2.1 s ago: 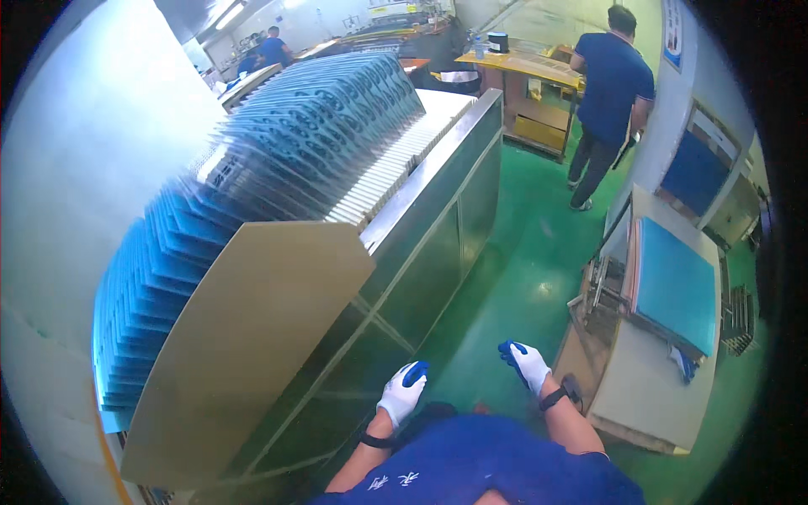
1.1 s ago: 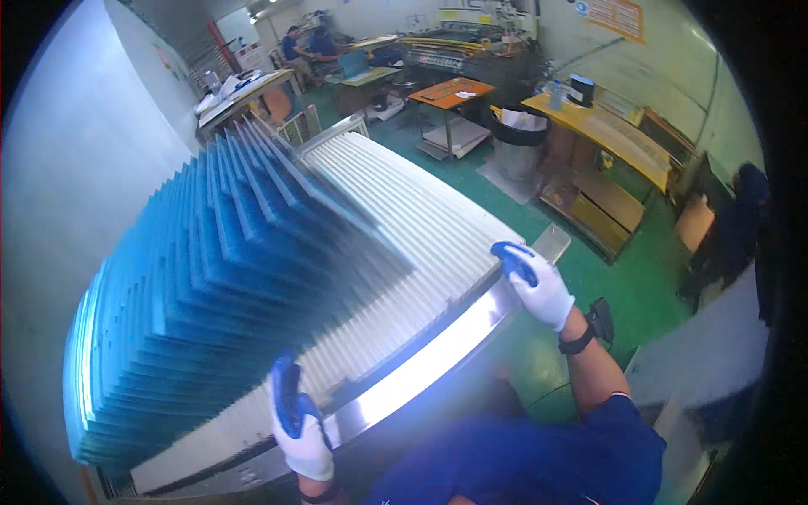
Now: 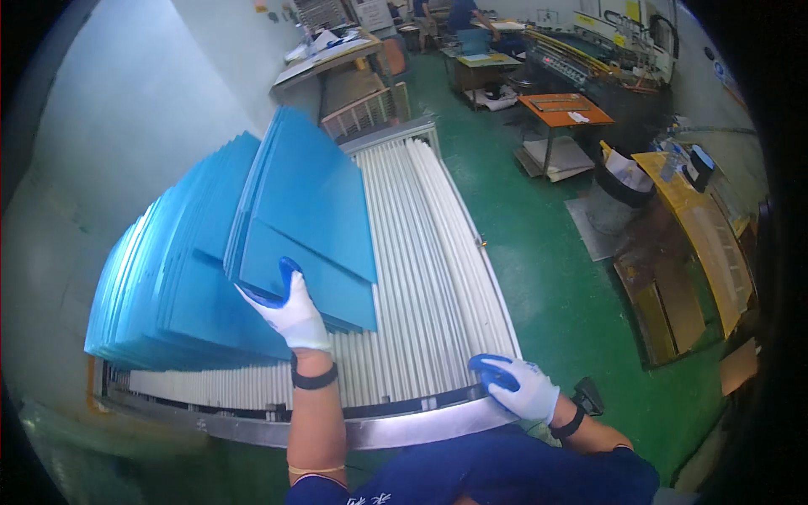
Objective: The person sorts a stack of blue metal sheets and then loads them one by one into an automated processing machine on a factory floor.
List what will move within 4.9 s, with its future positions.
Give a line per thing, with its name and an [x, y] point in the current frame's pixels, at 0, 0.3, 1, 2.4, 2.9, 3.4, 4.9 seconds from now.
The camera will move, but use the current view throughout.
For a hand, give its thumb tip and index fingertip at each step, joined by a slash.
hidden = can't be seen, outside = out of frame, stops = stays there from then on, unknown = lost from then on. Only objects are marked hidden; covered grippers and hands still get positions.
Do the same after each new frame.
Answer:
stack of blue metal sheets: [307, 227] [310, 194] [279, 231] [393, 281] [367, 288] [372, 287] [383, 280]
small batch of blue metal sheets: hidden hidden hidden [259, 219] [276, 212] hidden hidden
small batch of blue metal sheets: hidden hidden hidden hidden hidden [202, 256] [235, 224]
left hand: [293, 266]/[243, 268] [289, 202]/[255, 208] [221, 298]/[215, 291] [228, 233]/[228, 233] [179, 348]/[199, 322] [305, 389]/[273, 362] [198, 236]/[180, 245]
right hand: [489, 386]/[481, 363] [489, 387]/[478, 365] [509, 303]/[505, 267] [497, 148]/[477, 166] [480, 148]/[459, 159] [497, 175]/[479, 156] [501, 167]/[491, 185]

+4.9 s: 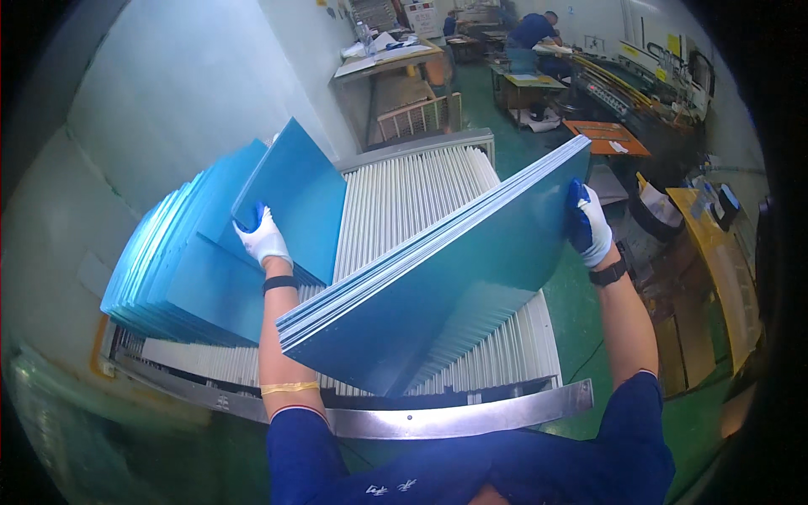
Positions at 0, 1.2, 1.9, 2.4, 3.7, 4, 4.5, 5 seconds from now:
stack of blue metal sheets: [442, 278] [443, 281] [442, 264] [459, 272] [414, 270] [438, 263] [473, 261] [428, 274]
small batch of blue metal sheets: hidden [246, 252] [238, 259] [255, 231] hidden hidden hidden hidden
small batch of blue metal sheets: hidden hidden hidden hidden [219, 246] [219, 246] [226, 259] [239, 224]
left hand: [262, 205]/[240, 212] [377, 377]/[340, 354] [193, 309]/[174, 310] [225, 242]/[195, 257] [296, 331]/[281, 301] [238, 308]/[243, 280] [171, 299]/[164, 306] [202, 244]/[190, 246]
right hand: [575, 183]/[563, 198] [578, 199]/[566, 177] [560, 172]/[542, 175] [575, 180]/[555, 178] [542, 188]/[528, 183] [568, 192]/[557, 175] [582, 182]/[560, 179] [568, 196]/[550, 188]

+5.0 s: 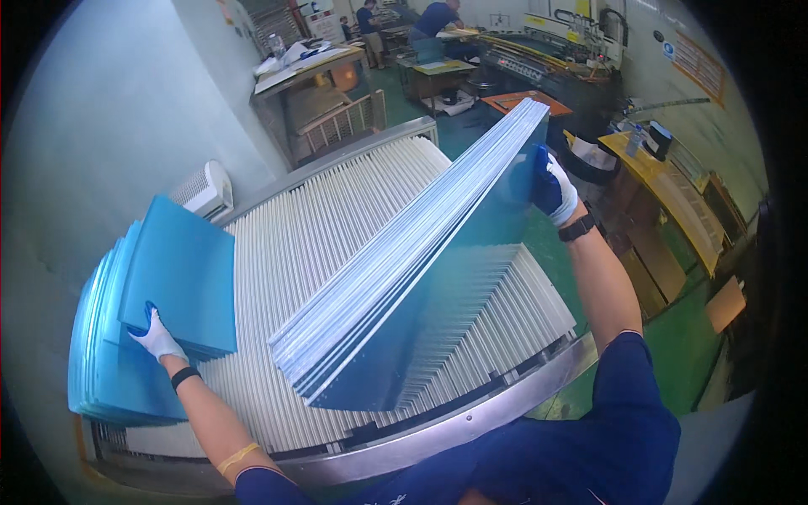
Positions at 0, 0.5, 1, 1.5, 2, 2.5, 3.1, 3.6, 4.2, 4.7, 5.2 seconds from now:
stack of blue metal sheets: [417, 271] [408, 271] [420, 267] [428, 260] [355, 310] [397, 256] [419, 285] [436, 311] [366, 303] [331, 319] [327, 289]
small batch of blue metal sheets: hidden hidden [148, 321] [148, 321] [148, 321] [150, 334] [154, 324] [164, 296] [208, 270] hidden hidden
left hand: [147, 311]/[134, 317] [131, 317]/[134, 313] [295, 423]/[296, 383] [360, 403]/[342, 383] [288, 423]/[258, 407] [115, 386]/[116, 418] [106, 374]/[105, 383] [122, 317]/[118, 330] [118, 357]/[120, 339] [260, 445]/[252, 412] [234, 411]/[230, 382]
right hand: [541, 156]/[520, 153] [539, 158]/[519, 153] [526, 150]/[503, 153] [531, 151]/[522, 169] [515, 197]/[498, 175] [520, 162]/[491, 162] [534, 176]/[498, 172] [528, 187]/[489, 174] [515, 187]/[491, 173] [480, 201]/[468, 186] [447, 243]/[430, 222]

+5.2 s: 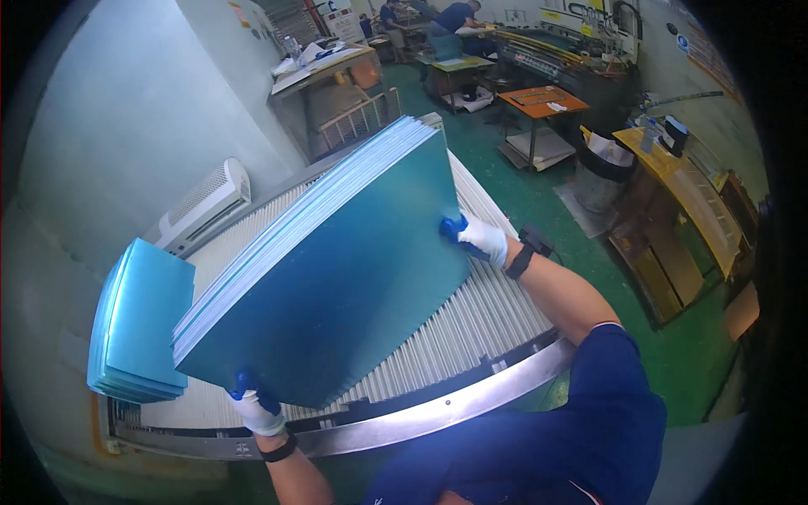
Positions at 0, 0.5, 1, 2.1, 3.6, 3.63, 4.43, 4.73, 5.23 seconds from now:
stack of blue metal sheets: [328, 271] [327, 276] [336, 285] [339, 285] [334, 278] [336, 278] [515, 232] [589, 216] [563, 167]
left hand: [240, 376]/[240, 351] [219, 403]/[228, 372] [227, 410]/[237, 387] [193, 363]/[203, 343] [270, 400]/[275, 383] [270, 401]/[274, 382] [392, 380]/[397, 358] [538, 249]/[520, 256] [525, 147]/[517, 156]
right hand: [442, 233]/[429, 213] [429, 242]/[423, 225] [445, 250]/[440, 231] [447, 243]/[438, 224] [445, 243]/[438, 222] [442, 245]/[435, 222] [619, 232]/[604, 206] [647, 217]/[640, 211] [609, 169]/[604, 173]

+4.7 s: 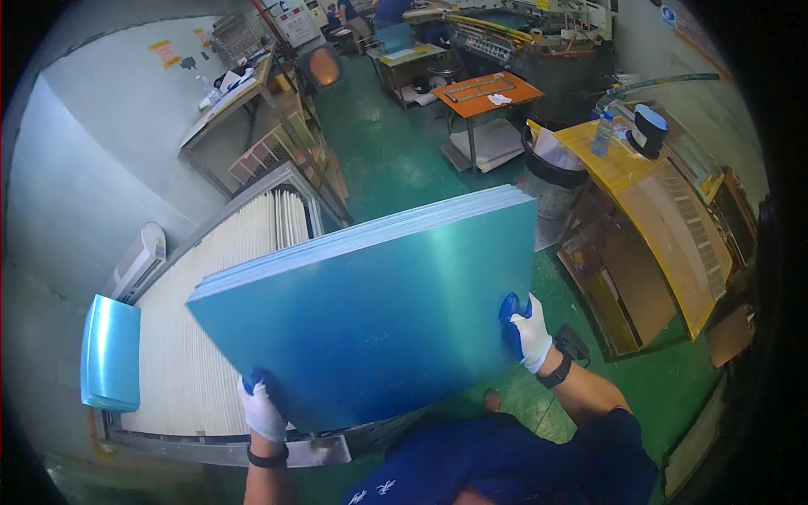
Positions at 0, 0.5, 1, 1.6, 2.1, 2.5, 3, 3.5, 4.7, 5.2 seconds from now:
stack of blue metal sheets: [379, 316] [435, 207] [425, 133] [371, 111] [313, 121] [309, 131] [304, 144] [292, 147] hidden hidden
left hand: [252, 374]/[262, 366] [359, 201]/[357, 211] [375, 135]/[379, 146] [337, 122]/[346, 130] [301, 138]/[308, 138] [286, 155]/[289, 156] [297, 157]/[300, 164] [370, 114]/[372, 119] [492, 132]/[486, 161] [602, 328]/[564, 363]
right hand: [501, 310]/[496, 296] [512, 200]/[505, 205] [471, 108]/[470, 121] [392, 82]/[398, 92] [311, 100]/[320, 104] [283, 111]/[283, 115] [282, 132]/[282, 136] [279, 118]/[285, 119] [469, 172]/[484, 185] [581, 358]/[562, 360]

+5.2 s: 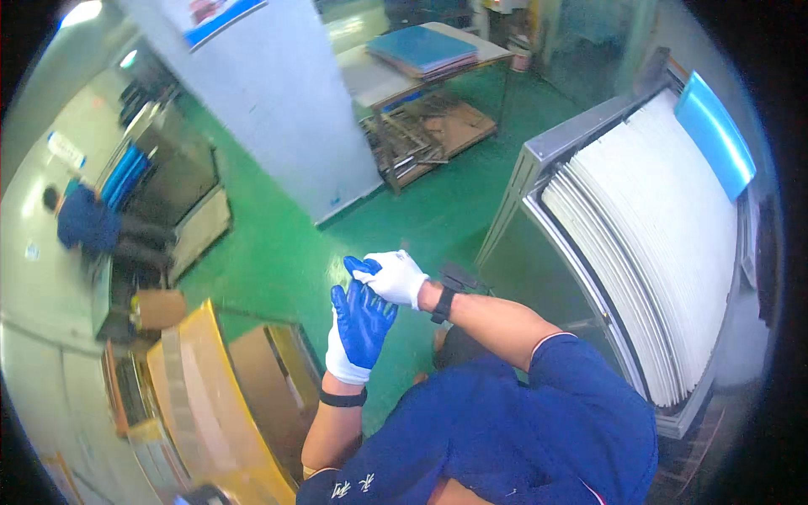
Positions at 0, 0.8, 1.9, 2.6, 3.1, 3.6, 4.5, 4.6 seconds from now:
blue and white work glove: [360, 328] [434, 95] [495, 4] hidden hidden hidden hidden hidden
blue and white work glove: hidden hidden [575, 55] [595, 31] [605, 35] [633, 47] hidden hidden
clear plastic strip curtain: hidden [596, 34] [596, 34] [596, 34] [602, 18] outside hidden hidden
gray door: hidden hidden hidden hidden hidden [648, 47] [667, 59] [664, 62]
left hand: [333, 290]/[370, 270] [391, 80]/[391, 76] [575, 42]/[571, 46] [593, 24]/[593, 28] [596, 35]/[598, 32] [570, 10]/[569, 6] [662, 48]/[664, 56] [662, 50]/[663, 55]
right hand: [353, 274]/[371, 280] [434, 56]/[440, 67] [577, 39]/[571, 38] [590, 26]/[593, 30] [606, 40]/[609, 39] [630, 47]/[637, 50] [617, 68]/[619, 72] [612, 64]/[612, 68]

